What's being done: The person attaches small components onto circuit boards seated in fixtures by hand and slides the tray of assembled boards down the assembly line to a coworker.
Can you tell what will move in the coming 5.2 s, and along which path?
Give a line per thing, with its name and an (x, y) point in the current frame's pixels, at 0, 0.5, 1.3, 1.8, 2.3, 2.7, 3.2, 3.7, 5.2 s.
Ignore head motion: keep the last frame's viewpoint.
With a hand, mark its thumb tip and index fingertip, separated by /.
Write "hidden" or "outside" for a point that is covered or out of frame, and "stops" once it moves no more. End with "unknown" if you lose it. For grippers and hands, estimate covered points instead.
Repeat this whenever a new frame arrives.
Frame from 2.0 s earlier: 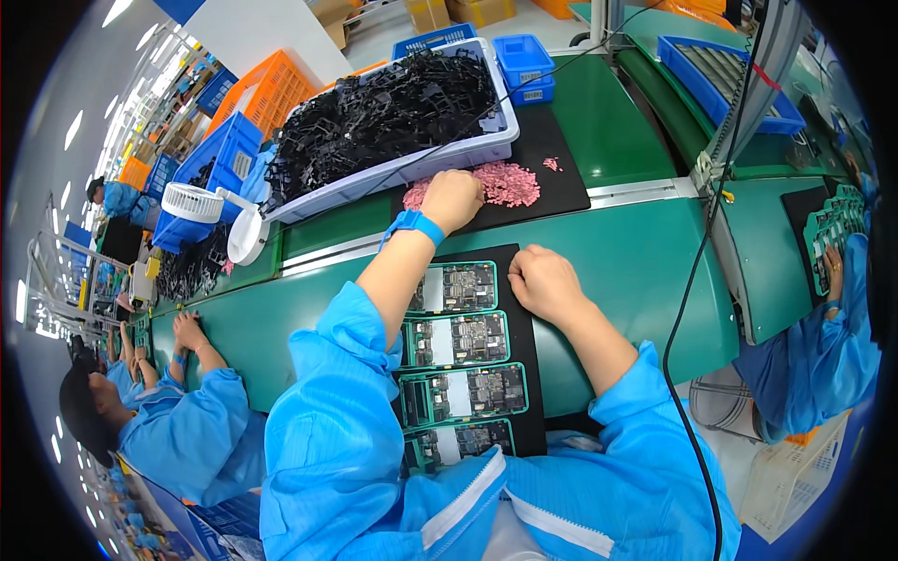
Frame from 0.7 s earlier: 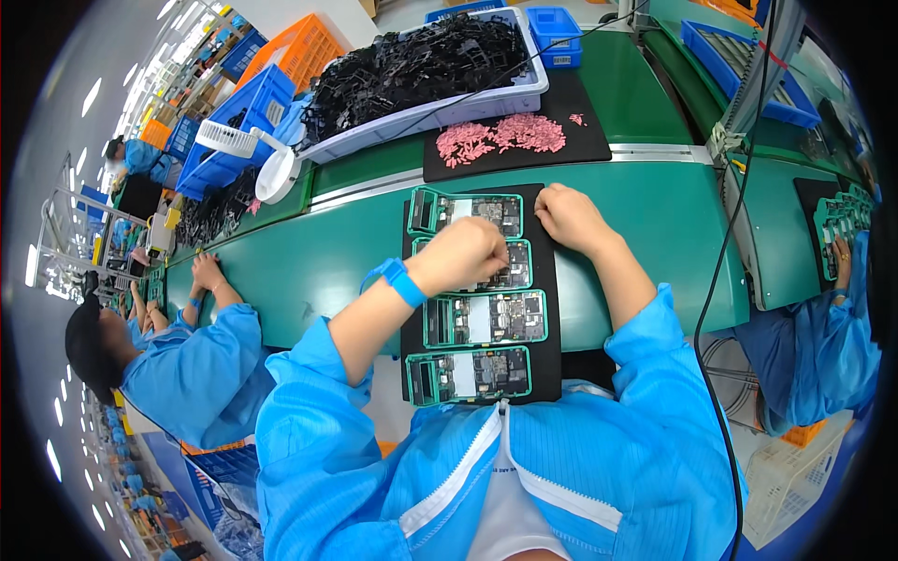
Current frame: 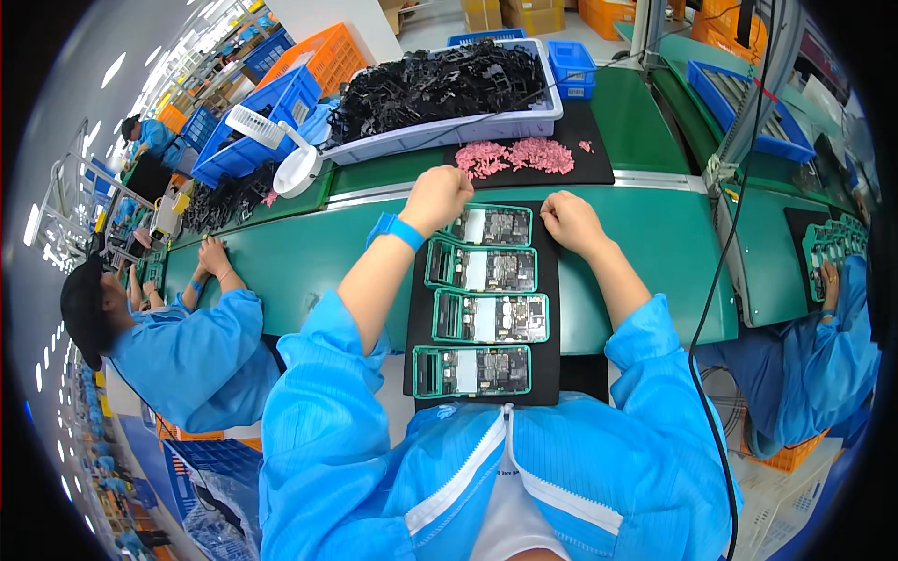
left hand: (467, 195)/(464, 195) (486, 182)/(484, 178) (480, 183)/(476, 182) (503, 229)/(501, 227) (502, 236)/(499, 238) (491, 242)/(503, 240) (488, 229)/(498, 223) (395, 241)/(394, 235) (395, 239)/(395, 235)
right hand: (547, 213)/(547, 215) (540, 178)/(539, 179) (505, 177)/(505, 173) (552, 229)/(554, 229) (551, 234)/(552, 232) (554, 233)/(554, 232) (525, 277)/(527, 275) (522, 276)/(527, 274) (550, 212)/(564, 214)

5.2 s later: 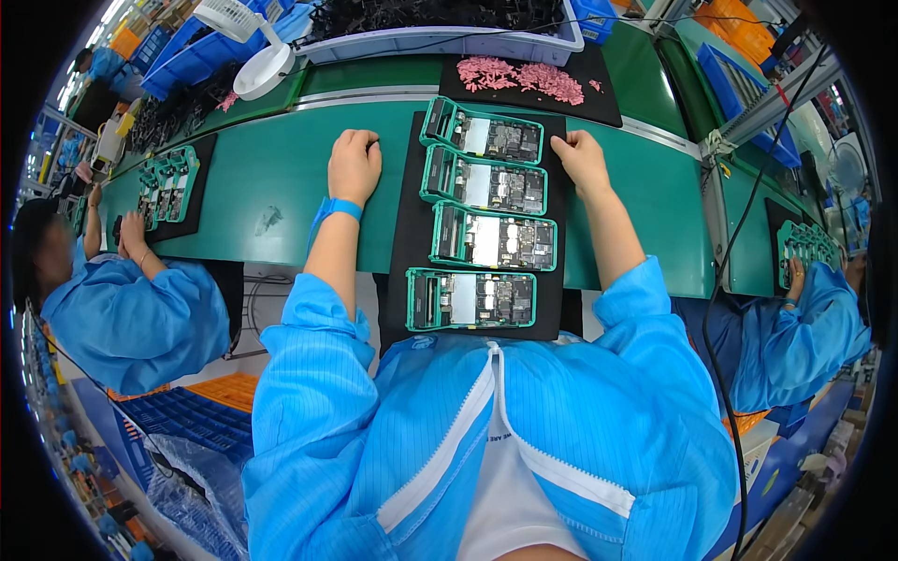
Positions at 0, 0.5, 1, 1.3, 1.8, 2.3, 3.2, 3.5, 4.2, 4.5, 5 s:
black tray with four circuit boards in green housings: (484, 213) (517, 209) (613, 231) (592, 225) stops
left hand: (374, 143)/(374, 140) (339, 147)/(341, 143) (252, 169)/(254, 165) (245, 172)/(246, 168) (337, 113)/(336, 114) (371, 102)/(369, 101) (357, 186)/(357, 186) (349, 194)/(349, 190) (331, 197)/(332, 201) (336, 197)/(336, 199) (330, 201)/(328, 202)
right hand: (549, 139)/(561, 144) (620, 182)/(617, 179) (691, 313)/(678, 317) (652, 281)/(683, 305) (418, 156)/(418, 148) (416, 100)/(422, 97) (437, 154)/(441, 155) (420, 158)/(431, 152) (431, 153)/(442, 148) (437, 152)/(445, 150) (419, 153)/(425, 150)

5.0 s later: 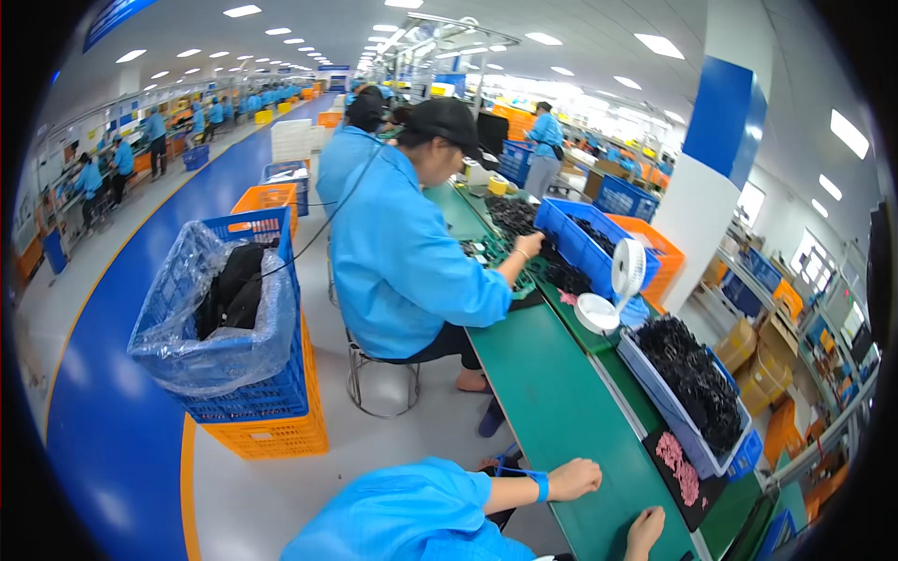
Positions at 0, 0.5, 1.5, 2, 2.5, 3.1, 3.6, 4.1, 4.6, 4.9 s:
left hand: (590, 486)/(589, 485) (574, 503)/(571, 515) (554, 519)/outside (738, 451)/(736, 470) (731, 534)/(735, 536) (657, 541)/(661, 538) (659, 540)/(662, 536) (658, 540)/(661, 536) (659, 539)/(661, 536) (659, 556)/(662, 552)
right hand: (644, 509)/(646, 510) (658, 518)/(659, 519) (653, 518)/(653, 518) (679, 485)/(676, 483) (663, 486)/(660, 485) (656, 487)/(656, 488) stops

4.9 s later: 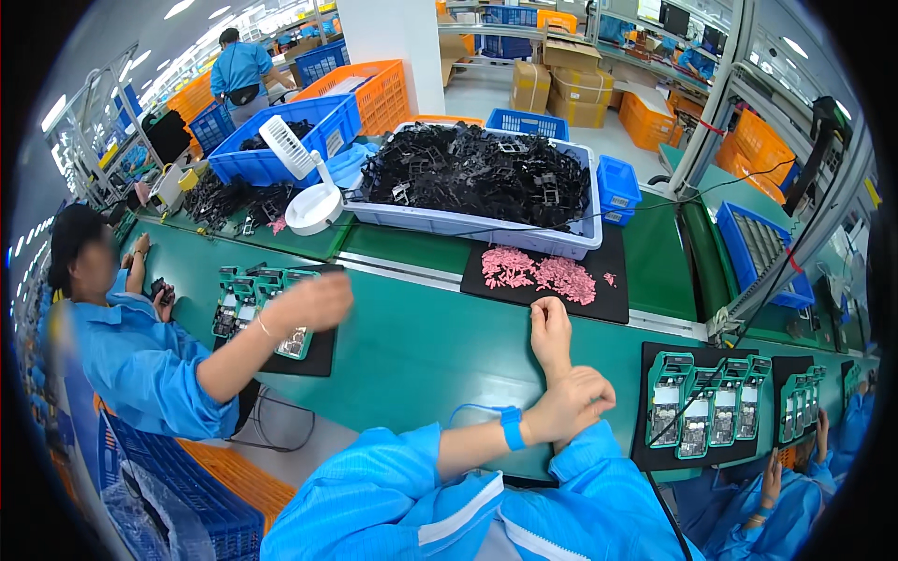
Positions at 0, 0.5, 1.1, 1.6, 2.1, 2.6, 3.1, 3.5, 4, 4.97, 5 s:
black tray with four circuit boards in green housings: (274, 314) (274, 314) (269, 315) (299, 346) (436, 410) (496, 398) stops
left hand: (604, 407)/(604, 401) (332, 364)/(328, 362) (244, 306)/(245, 308) (264, 340)/(264, 342) (388, 470)/(395, 469) (470, 505)/(471, 505) (351, 500)/(349, 498) (518, 355)/(518, 350) (520, 361)/(518, 358) (496, 382)/(502, 374) (490, 384)/(495, 375)
right hand: (536, 307)/(538, 306) (532, 311)/(534, 311) (348, 331)/(351, 333) (395, 362)/(398, 365) (552, 332)/(555, 332) (555, 323)/(555, 322) (555, 334)/(553, 328) (556, 336)/(547, 330) (566, 334)/(555, 323) (562, 325)/(558, 316) (562, 323)/(559, 314)

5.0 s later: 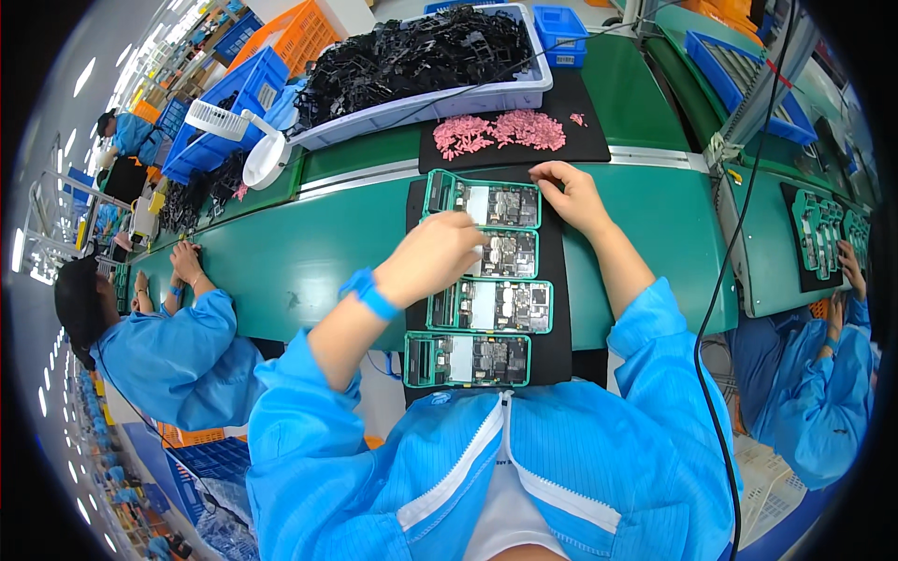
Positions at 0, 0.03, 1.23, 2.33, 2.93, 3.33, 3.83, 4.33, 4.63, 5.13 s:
left hand: (477, 259)/(482, 248) (468, 262)/(471, 250) (470, 154)/(471, 151) (471, 162)/(464, 156) (505, 211)/(502, 210) (506, 213)/(505, 212) (501, 211)/(504, 209) (504, 222)/(506, 218) (510, 220)/(502, 215) (415, 187)/(419, 180)
right hand: (542, 183)/(533, 174) (541, 181)/(533, 172) (530, 157)/(533, 155) (551, 211)/(555, 211) (552, 211)/(553, 209) (553, 209)/(554, 209) (553, 208)/(553, 208) (547, 213)/(550, 213) (537, 239)/(540, 237) (524, 256)/(525, 256)

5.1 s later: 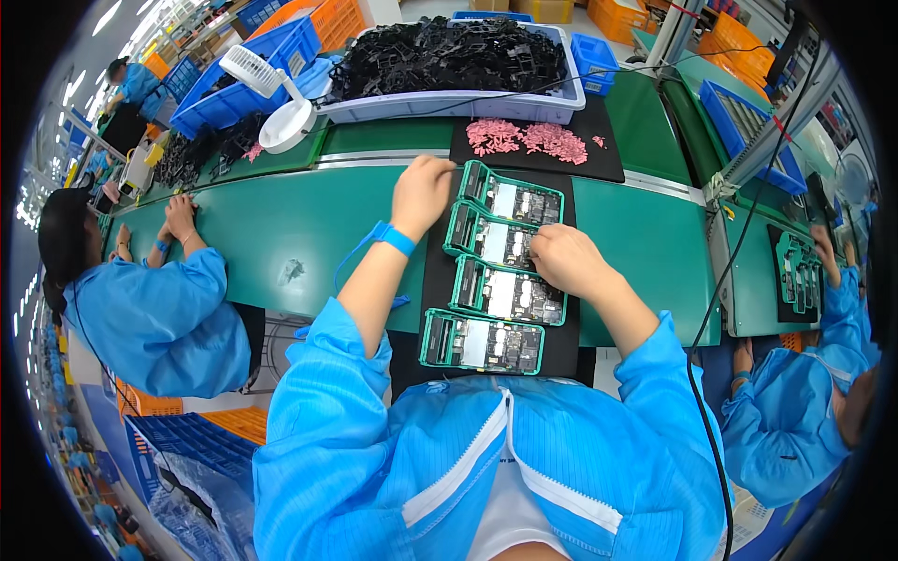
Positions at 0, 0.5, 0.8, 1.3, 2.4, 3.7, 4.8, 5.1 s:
black tray with four circuit boards in green housings: (501, 269) (501, 269) (501, 269) (508, 271) (611, 279) (558, 274) stops
left hand: (447, 176)/(451, 171) (419, 195)/(422, 192) (419, 194)/(421, 191) (421, 193)/(423, 190) (312, 202)/(313, 199) (387, 214)/(386, 215) (401, 198)/(398, 198) (400, 194)/(399, 195)
right hand: (541, 256)/(542, 255) (555, 268)/(537, 259) (576, 236)/(557, 219) (555, 207)/(574, 208) (689, 316)/(712, 347) (429, 155)/(433, 155) (412, 195)/(416, 196) (410, 194)/(412, 194)

